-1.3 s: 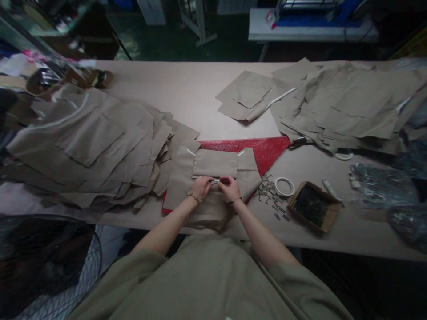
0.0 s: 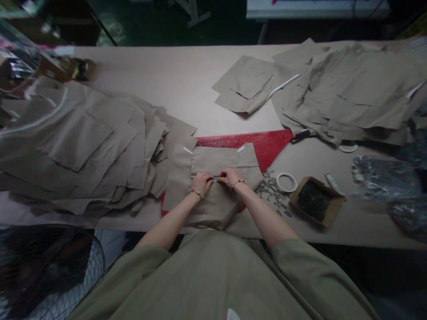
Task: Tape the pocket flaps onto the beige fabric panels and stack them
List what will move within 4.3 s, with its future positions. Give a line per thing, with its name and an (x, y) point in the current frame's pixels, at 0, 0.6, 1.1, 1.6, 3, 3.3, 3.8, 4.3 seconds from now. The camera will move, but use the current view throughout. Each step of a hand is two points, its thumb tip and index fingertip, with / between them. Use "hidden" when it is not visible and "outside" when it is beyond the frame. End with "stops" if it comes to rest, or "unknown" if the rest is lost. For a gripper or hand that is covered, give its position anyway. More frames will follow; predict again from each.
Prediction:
white tape roll: (286, 182) (286, 182) (287, 183) (257, 187) (280, 179) (269, 177) hidden hidden
beige fabric panel with pocket: (212, 187) (213, 186) (212, 186) (220, 189) (214, 186) (214, 185) (229, 146) (246, 101)
beige fabric panel with pocket: (67, 138) (67, 138) (67, 138) (67, 138) (67, 138) (67, 138) (67, 138) (85, 134)
left hand: (213, 180)/(213, 179) (210, 179)/(212, 177) (211, 179)/(208, 178) (258, 194)/(260, 187) (217, 176)/(213, 173) (217, 180)/(206, 174) (155, 172)/(150, 172) (111, 140)/(110, 140)
right hand: (219, 179)/(219, 178) (219, 180)/(221, 177) (263, 178)/(262, 174) (266, 202)/(264, 199) (264, 176)/(265, 173) (254, 182)/(258, 184) unknown

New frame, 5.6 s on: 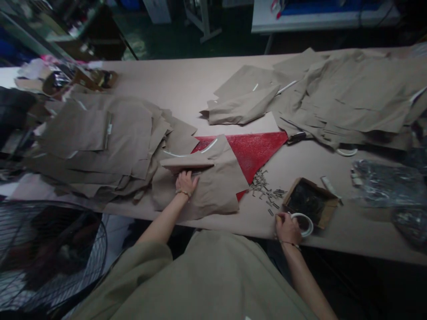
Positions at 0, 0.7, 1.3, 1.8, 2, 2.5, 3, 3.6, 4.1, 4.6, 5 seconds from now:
white tape roll: (302, 225) (251, 197) (225, 172) (223, 170) stops
beige fabric panel with pocket: (199, 180) (206, 189) stops
left hand: (197, 177)/(191, 173) (211, 182)/(207, 179) (205, 184)/(206, 182) (204, 182)/(205, 179) (204, 181)/(205, 179) (206, 183)/(206, 181) (206, 183)/(206, 181) (206, 183)/(206, 181) (205, 183)/(206, 179) (204, 183)/(206, 181) (205, 184)/(200, 183)
right hand: (279, 216)/(279, 216) (240, 203)/(238, 199) (214, 181)/(211, 178) (210, 181)/(210, 181) (209, 181)/(210, 181) (209, 180)/(211, 180) (210, 180)/(210, 179) (210, 180)/(210, 179) (212, 181)/(209, 179) (208, 181)/(211, 178) (208, 181)/(211, 179)

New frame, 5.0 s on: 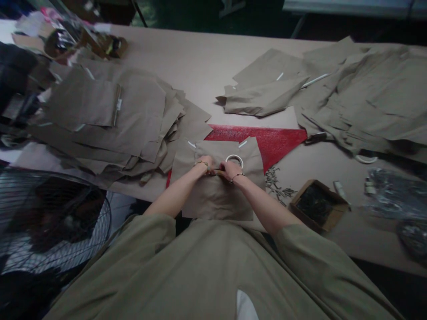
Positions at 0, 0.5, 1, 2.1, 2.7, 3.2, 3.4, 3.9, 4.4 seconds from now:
white tape roll: (234, 163) (237, 183) (232, 190) (277, 175) (275, 167) (271, 168) (250, 139) (273, 88) hidden
beige fabric panel with pocket: (217, 179) (218, 182) (218, 182) (219, 179) (222, 180) (218, 182) (218, 181) (247, 131) (271, 92)
beige fabric panel with pocket: (112, 111) (112, 111) (112, 111) (112, 111) (115, 108) (115, 107) (116, 107) (174, 131) (226, 174)
left hand: (214, 175)/(209, 173) (228, 180)/(230, 174) (225, 191)/(228, 186) (218, 172)/(208, 167) (163, 124)/(153, 118) (138, 108)/(139, 115) (146, 116)/(145, 116) (198, 169)/(208, 162) (220, 188)/(223, 184)
right hand: (218, 173)/(221, 170) (229, 191)/(231, 171) (230, 192)/(228, 191) (258, 172)/(261, 173) (258, 163)/(260, 166) (256, 163)/(258, 161) (236, 153)/(236, 140) (263, 98)/(263, 99) unknown

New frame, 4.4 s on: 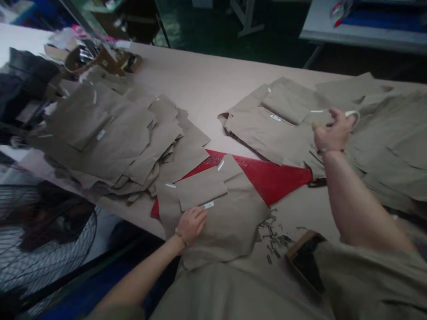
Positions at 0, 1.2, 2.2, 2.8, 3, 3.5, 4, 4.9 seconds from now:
white tape roll: hidden (289, 280) (239, 212) (237, 206) stops
beige fabric panel with pocket: (212, 212) (218, 231) (212, 234) (215, 229) stops
left hand: (205, 223)/(210, 217) (220, 216)/(216, 210) (210, 210)/(212, 206) (212, 209)/(212, 207) (212, 209)/(213, 207) (213, 211)/(215, 210) stops

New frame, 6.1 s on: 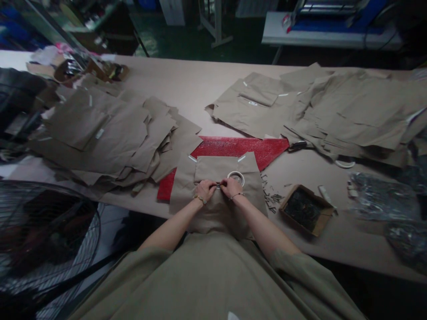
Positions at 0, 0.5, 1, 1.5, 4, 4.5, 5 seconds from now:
beige fabric panel with pocket: (252, 107) (252, 107) (252, 107) (252, 107) (221, 116) (260, 97) (260, 97)
beige fabric panel with pocket: (218, 192) (217, 193) (216, 192) (216, 192) (225, 109) stops
beige fabric panel with pocket: (97, 134) (97, 134) (97, 134) (97, 134) (96, 127) (132, 119) (211, 183)
left hand: (215, 186)/(216, 185) (216, 187)/(216, 187) (214, 184)/(214, 183) (218, 185)/(214, 181) (141, 142)/(135, 139) (161, 133)/(164, 135) (212, 190)/(209, 188)
right hand: (222, 185)/(221, 184) (221, 186)/(222, 184) (219, 185)/(224, 182) (222, 186)/(222, 180) (244, 57)/(252, 63) unknown

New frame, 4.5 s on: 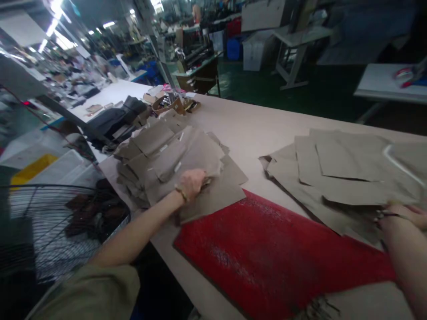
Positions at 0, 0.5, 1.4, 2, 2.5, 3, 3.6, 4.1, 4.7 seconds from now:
white tape roll: hidden hidden outside outside outside (263, 268) (265, 271) (265, 270) (266, 268)
beige fabric panel with pocket: (181, 166) (238, 278) (235, 282) (232, 277) (232, 273) (232, 269) stops
left hand: (203, 181)/(205, 181) (235, 280)/(231, 269) (242, 270)/(234, 256) (227, 292)/(222, 284) outside (230, 253)/(232, 251) (233, 258)/(237, 258) (235, 257)/(237, 255) (236, 259)/(238, 256)

